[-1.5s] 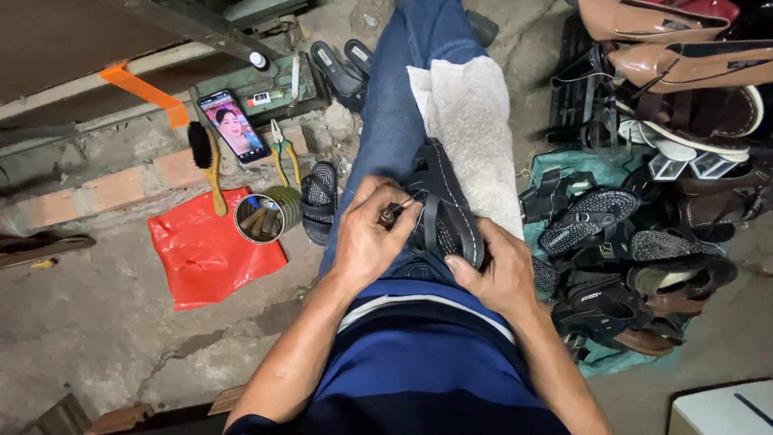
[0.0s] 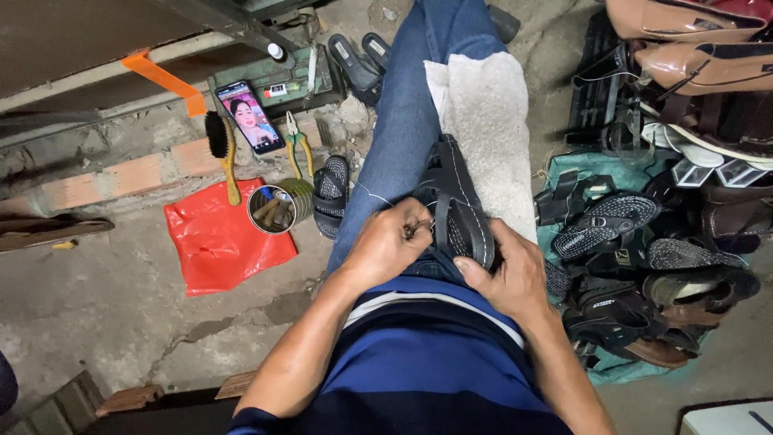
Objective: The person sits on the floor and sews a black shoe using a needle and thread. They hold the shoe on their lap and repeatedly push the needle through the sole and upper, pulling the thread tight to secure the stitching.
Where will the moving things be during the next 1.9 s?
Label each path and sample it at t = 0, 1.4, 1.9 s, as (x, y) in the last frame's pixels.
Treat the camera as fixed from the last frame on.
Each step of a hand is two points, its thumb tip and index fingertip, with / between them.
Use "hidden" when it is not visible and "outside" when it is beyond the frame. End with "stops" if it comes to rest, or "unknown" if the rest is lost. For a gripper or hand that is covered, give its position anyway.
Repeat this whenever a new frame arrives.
black sandal with white stitching: (459, 203) (441, 204) (451, 203)
left hand: (423, 225)/(425, 224) (408, 219)/(420, 188) (420, 235)/(425, 233)
right hand: (455, 260)/(479, 243) (521, 232)/(512, 266) (450, 272)/(466, 232)

